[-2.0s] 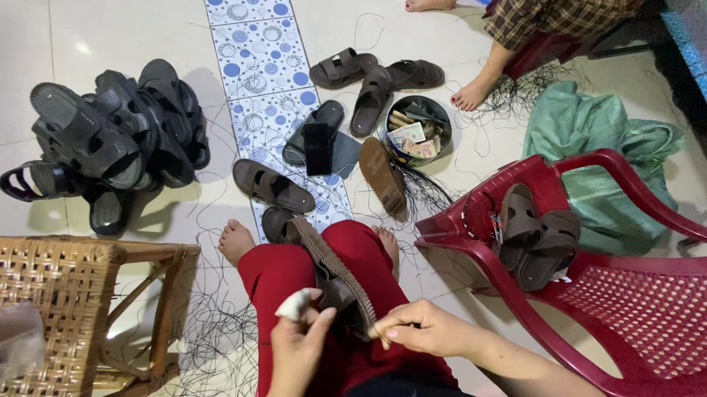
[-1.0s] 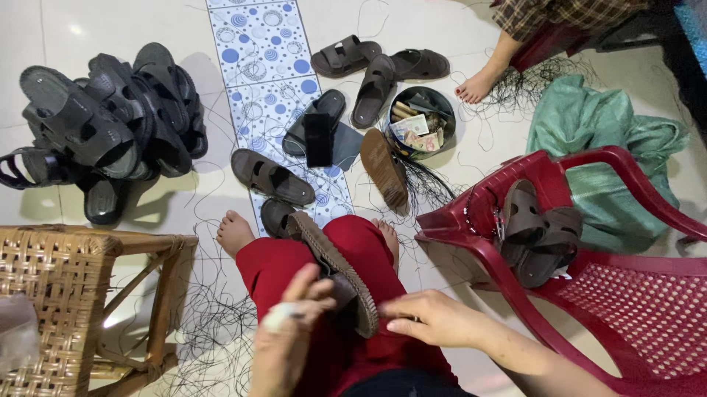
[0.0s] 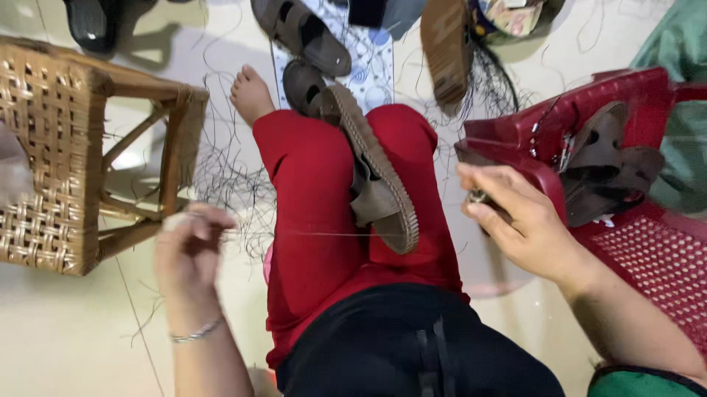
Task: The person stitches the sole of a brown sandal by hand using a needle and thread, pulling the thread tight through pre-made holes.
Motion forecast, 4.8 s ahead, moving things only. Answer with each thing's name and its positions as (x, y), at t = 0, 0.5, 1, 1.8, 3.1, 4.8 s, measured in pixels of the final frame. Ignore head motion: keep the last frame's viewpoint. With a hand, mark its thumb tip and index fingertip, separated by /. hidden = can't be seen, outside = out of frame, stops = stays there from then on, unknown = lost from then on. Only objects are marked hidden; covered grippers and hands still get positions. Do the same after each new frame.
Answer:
brown cross-strap sandal: (373, 171) (373, 171) (370, 159) (366, 156) (373, 178) (372, 183)
wooden-handled stitching awl: (479, 196) (463, 217) (467, 217) (429, 226) (449, 222) hidden
length of stitching thread: (320, 233) (295, 223) (295, 223) (295, 223) (299, 237) (332, 245)
left hand: (197, 223)/(204, 242) (407, 253)/(379, 196) (425, 251)/(400, 191) (423, 253)/(395, 192) (379, 228)/(375, 202) (265, 248)/(261, 226)
right hand: (470, 206)/(463, 173) (460, 261)/(425, 219) (457, 267)/(431, 220) (425, 233)/(421, 222) (450, 230)/(419, 224) unknown

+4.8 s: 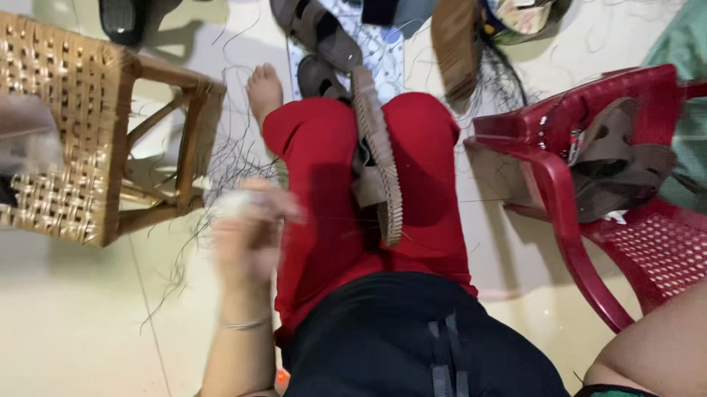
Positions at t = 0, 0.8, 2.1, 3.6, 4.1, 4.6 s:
brown cross-strap sandal: (377, 157) (363, 162) (370, 164) (366, 165) (361, 157) (360, 155)
wooden-handled stitching awl: hidden (408, 243) (388, 239) (440, 248) (445, 260) (570, 215)
length of stitching thread: (337, 218) hidden hidden hidden (400, 237) (481, 205)
left hand: (274, 215)/(270, 195) (372, 252)/(347, 269) (374, 266)/(350, 269) (369, 249)/(365, 229) (388, 250)/(383, 211) (373, 244)/(365, 213)

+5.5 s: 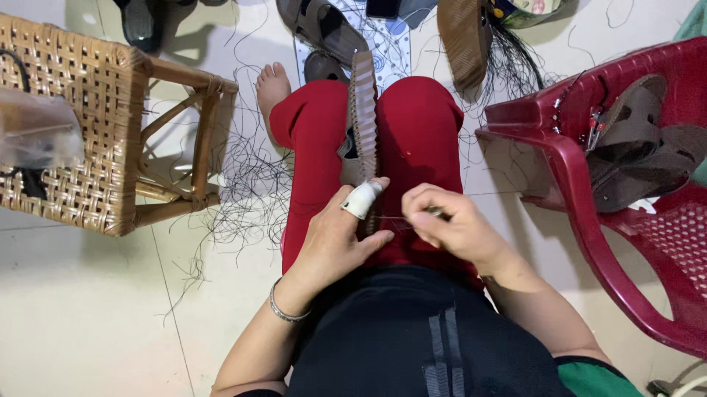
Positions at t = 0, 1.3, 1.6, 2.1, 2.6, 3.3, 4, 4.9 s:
brown cross-strap sandal: (362, 138) (374, 143) stops
wooden-handled stitching awl: (434, 213) (452, 251) (452, 247) (476, 266) (518, 292) (552, 292) (559, 290) (441, 217)
length of stitching thread: (392, 217) (417, 236) (416, 223) (424, 213) (451, 242) (476, 235) (466, 237) (412, 212)
left hand: (389, 239)/(385, 181) (415, 237)/(403, 170) (416, 237)/(400, 166) (413, 226)/(401, 164) (416, 224)/(405, 164) (415, 220)/(406, 164) (412, 219)/(404, 165) (408, 222)/(398, 169)
right hand: (411, 215)/(409, 218) (428, 249)/(416, 251) (429, 250)/(404, 238) (465, 255)/(438, 229) (500, 288)/(478, 279) (556, 289)/(534, 279) (533, 292)/(529, 291) (422, 218)/(420, 199)

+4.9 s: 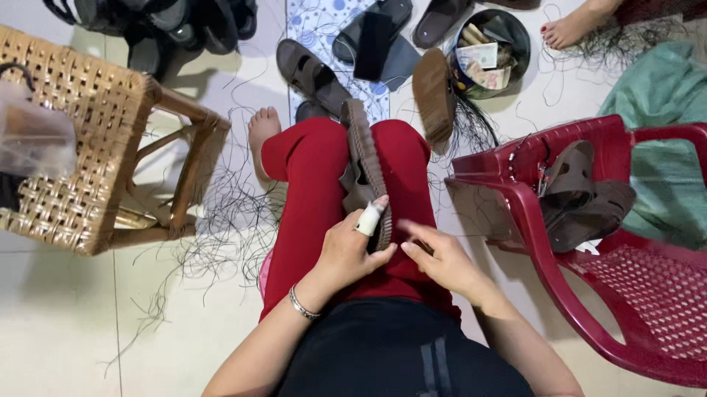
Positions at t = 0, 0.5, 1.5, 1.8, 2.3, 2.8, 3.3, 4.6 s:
brown cross-strap sandal: (365, 171) (367, 181) (385, 167) (277, 222) (322, 219) (334, 258) (335, 254) (333, 250)
wooden-handled stitching awl: (422, 245) (433, 265) (532, 211) (537, 214) (547, 221) (565, 232) (488, 247) (448, 250)
length of stitching thread: (395, 240) (407, 244) (417, 220) (393, 208) (362, 192) (337, 179) (349, 175) (342, 178)
red-handled thread snips: (545, 180) (545, 180) (545, 180) (542, 175) (566, 189) (604, 190) (497, 199) (431, 232)
left hand: (392, 249)/(385, 199) (394, 254)/(391, 204) (397, 209)/(395, 208) (199, 250)/(220, 235) (313, 196)/(317, 199) (407, 210)/(409, 219) (409, 207)/(413, 219) (404, 196)/(409, 207)
right hand: (405, 245)/(403, 228) (433, 243)/(431, 283) (530, 184)/(542, 172) (537, 192)/(540, 180) (554, 188)/(560, 181) (580, 219)/(597, 182) (480, 221)/(481, 189) (422, 239)/(434, 229)

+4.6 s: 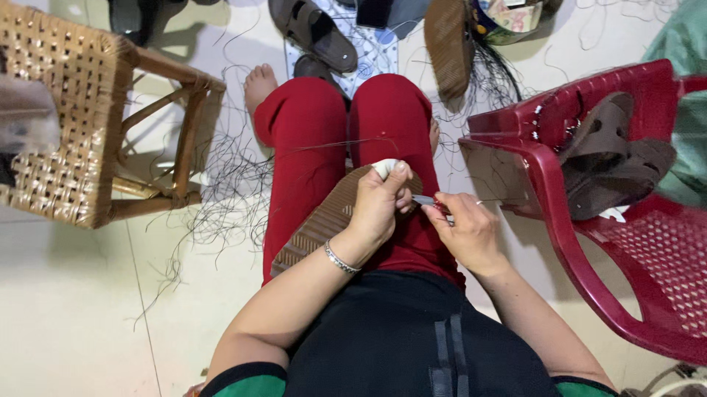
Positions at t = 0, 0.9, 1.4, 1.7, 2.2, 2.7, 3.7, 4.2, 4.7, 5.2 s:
brown cross-strap sandal: (329, 221) (351, 226) (348, 230) (348, 230) (348, 230) (368, 198) (373, 187) (392, 201) (395, 195) (364, 121)
wooden-handled stitching awl: (453, 219) (347, 243) (314, 248) (313, 249) (442, 167) (484, 204) (482, 189) (486, 190) (485, 187) (406, 199)
length of stitching thread: (337, 143) (275, 246) (271, 247) (263, 248) hidden hidden hidden hidden hidden hidden
red-handled thread snips: (433, 203) (330, 246) (289, 244) (288, 242) (408, 151) (489, 155) (496, 130) (505, 123) (510, 122) (400, 176)
left hand: (405, 162)/(410, 175) (266, 236)/(270, 235) (254, 236)/(260, 240) (238, 238)/(243, 243) (174, 259)/(149, 275) (281, 249)/(264, 231) (299, 223)/(288, 208) (333, 254)/(333, 246) (340, 256)/(344, 245) (363, 212)/(360, 194)
right hand: (426, 208)/(439, 198) (332, 253)/(332, 229) (295, 244)/(294, 231) (306, 236)/(300, 234) (405, 167)/(408, 146) (490, 158)/(481, 153) (487, 138)/(475, 127) (500, 134)/(481, 122) (498, 133)/(482, 121) (379, 194)/(401, 156)

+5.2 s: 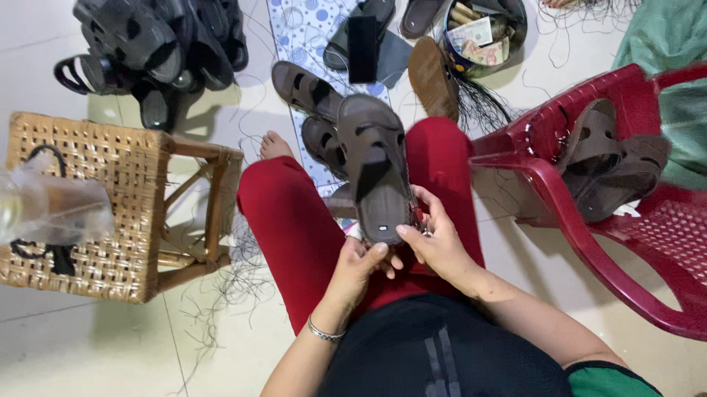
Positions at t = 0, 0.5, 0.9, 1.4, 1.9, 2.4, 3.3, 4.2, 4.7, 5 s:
brown cross-strap sandal: (376, 168) (368, 198) (346, 174) hidden hidden hidden hidden hidden hidden hidden
wooden-handled stitching awl: (425, 229) (410, 245) (399, 218) (444, 31) hidden hidden (419, 145) (472, 213) (456, 231) (470, 243)
red-handled thread snips: (416, 210) (395, 201) (384, 173) outside (607, 154) (590, 153) (559, 150) stops
brown sandal with tan sole: (433, 83) (433, 83) (433, 83) (433, 83) (433, 83) (433, 83) (418, 89) (362, 242) (372, 240) (380, 241)
left hand: (389, 247)/(383, 232) (259, 228)/(240, 222) (256, 228)/(242, 221) (273, 218)/(259, 211) (292, 206)/(282, 198) (304, 203)/(295, 195) (312, 205)/(302, 194) (298, 262)/(290, 242) (300, 259)/(294, 244) (332, 275)/(305, 258)
right hand: (401, 229)/(413, 192) (384, 207)/(390, 202) (372, 178)/(377, 175) outside (595, 153)/(598, 151) (560, 132)/(576, 119) (414, 114)/(415, 117) (444, 185)/(439, 163) (432, 200)/(431, 173) (445, 219)/(444, 235)

